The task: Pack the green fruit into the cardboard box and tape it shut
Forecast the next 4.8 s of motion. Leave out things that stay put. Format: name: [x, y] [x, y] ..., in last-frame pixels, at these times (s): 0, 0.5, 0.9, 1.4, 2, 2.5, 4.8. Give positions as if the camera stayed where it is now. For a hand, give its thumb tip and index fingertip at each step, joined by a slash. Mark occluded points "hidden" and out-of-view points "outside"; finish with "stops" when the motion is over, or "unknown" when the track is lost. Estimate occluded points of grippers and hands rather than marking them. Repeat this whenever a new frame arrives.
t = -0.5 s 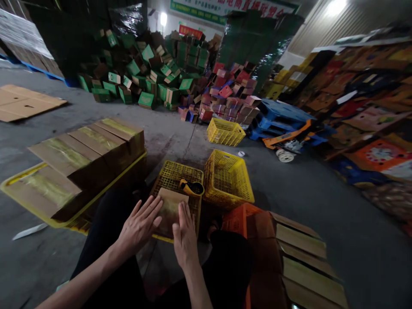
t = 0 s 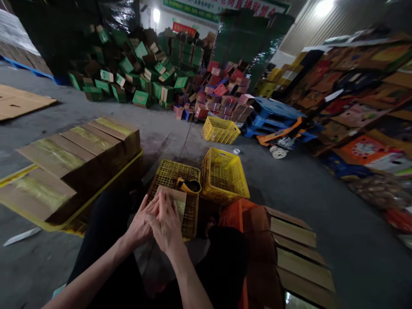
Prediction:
left hand: [163, 216]/[169, 198] [148, 211]/[151, 197] [164, 222]/[170, 204] [157, 219]/[163, 201] [164, 215]/[165, 214] [164, 227]/[172, 212] [153, 209]/[150, 196]
right hand: [150, 213]/[163, 189] [170, 221]/[179, 199] [166, 218]/[174, 196] [163, 223]/[176, 200] [192, 210]/[189, 213] [155, 222]/[159, 199] [185, 220]/[194, 213]

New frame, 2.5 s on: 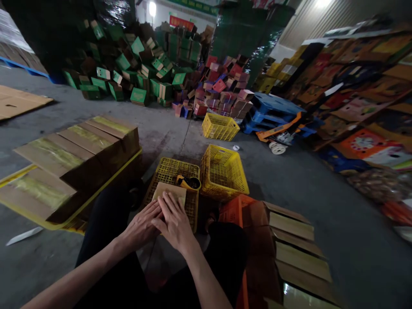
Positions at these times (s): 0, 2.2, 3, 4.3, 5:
left hand: [164, 224]/[171, 208] [153, 207]/[150, 193] [165, 232]/[171, 215] [158, 216]/[154, 202] [160, 213]/[163, 201]
right hand: [155, 218]/[158, 196] [185, 217]/[193, 209] [161, 224]/[172, 210] [185, 212]/[194, 204] [184, 214]/[193, 204]

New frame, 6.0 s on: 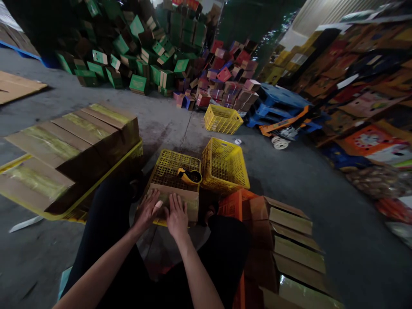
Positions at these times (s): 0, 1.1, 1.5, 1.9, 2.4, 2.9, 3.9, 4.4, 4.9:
left hand: [159, 202]/[161, 193] [175, 221]/[179, 209] [165, 217]/[164, 201] [156, 205]/[155, 195] [158, 207]/[156, 195] [178, 216]/[178, 202] [187, 216]/[193, 204] stops
right hand: [167, 207]/[172, 194] [180, 220]/[180, 206] [176, 217]/[181, 205] [160, 214]/[163, 201] [170, 205]/[173, 193] [191, 206]/[198, 195] [198, 211]/[197, 208] [198, 214]/[196, 208] unknown

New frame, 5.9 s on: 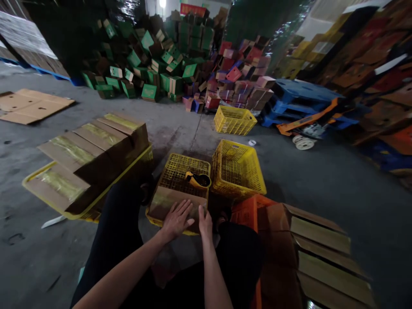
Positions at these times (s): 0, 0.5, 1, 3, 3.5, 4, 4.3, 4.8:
small taped brown cardboard box: [178, 209] [178, 209] [179, 208] [193, 209] [181, 205] [179, 203] [180, 203] [180, 199]
left hand: [191, 219]/[192, 204] [170, 209]/[170, 195] [157, 198]/[156, 190] [168, 203]/[173, 195] [167, 222]/[171, 200] [168, 215]/[170, 197] [179, 219]/[185, 202] [179, 204]/[186, 195]
right hand: [201, 206]/[201, 206] [201, 205]/[201, 207] [192, 210]/[199, 201] [186, 211]/[195, 196] [172, 216]/[173, 197] [188, 222]/[188, 205] [189, 225]/[188, 207] [188, 206]/[186, 193]

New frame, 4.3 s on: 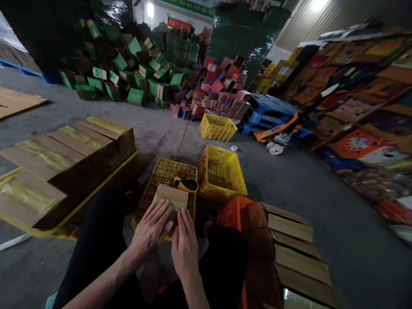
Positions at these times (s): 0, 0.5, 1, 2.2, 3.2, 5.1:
left hand: [169, 223]/[174, 206] [168, 208]/[176, 199] [158, 207]/[163, 193] [154, 208]/[161, 194] [174, 214]/[179, 199] [146, 203]/[150, 193]
right hand: [179, 228]/[178, 211] [178, 210]/[175, 197] [179, 211]/[179, 199] [181, 213]/[180, 200] [182, 233]/[183, 216] [190, 216]/[195, 210]

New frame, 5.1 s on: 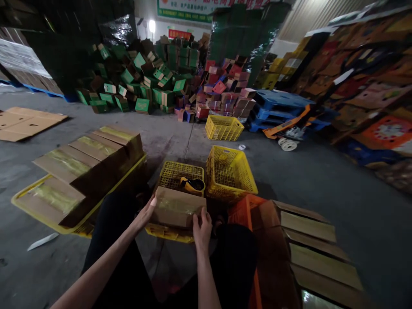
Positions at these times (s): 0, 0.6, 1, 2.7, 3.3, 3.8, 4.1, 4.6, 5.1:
small taped brown cardboard box: [178, 209] [175, 212] [174, 212] stops
left hand: [153, 201]/[157, 193] [166, 214]/[158, 199] [177, 217]/[171, 203] [159, 209]/[163, 202] [172, 224]/[171, 209] [167, 228]/[172, 214] [157, 226]/[154, 212] [151, 219]/[155, 214] [151, 217]/[155, 214]
right hand: [196, 214]/[202, 208] [186, 216]/[194, 208] [188, 216]/[193, 207] [163, 214]/[167, 202] [186, 215]/[194, 205] [171, 223]/[176, 211] [177, 225]/[186, 214] [154, 223]/[155, 213] [170, 224]/[170, 215]

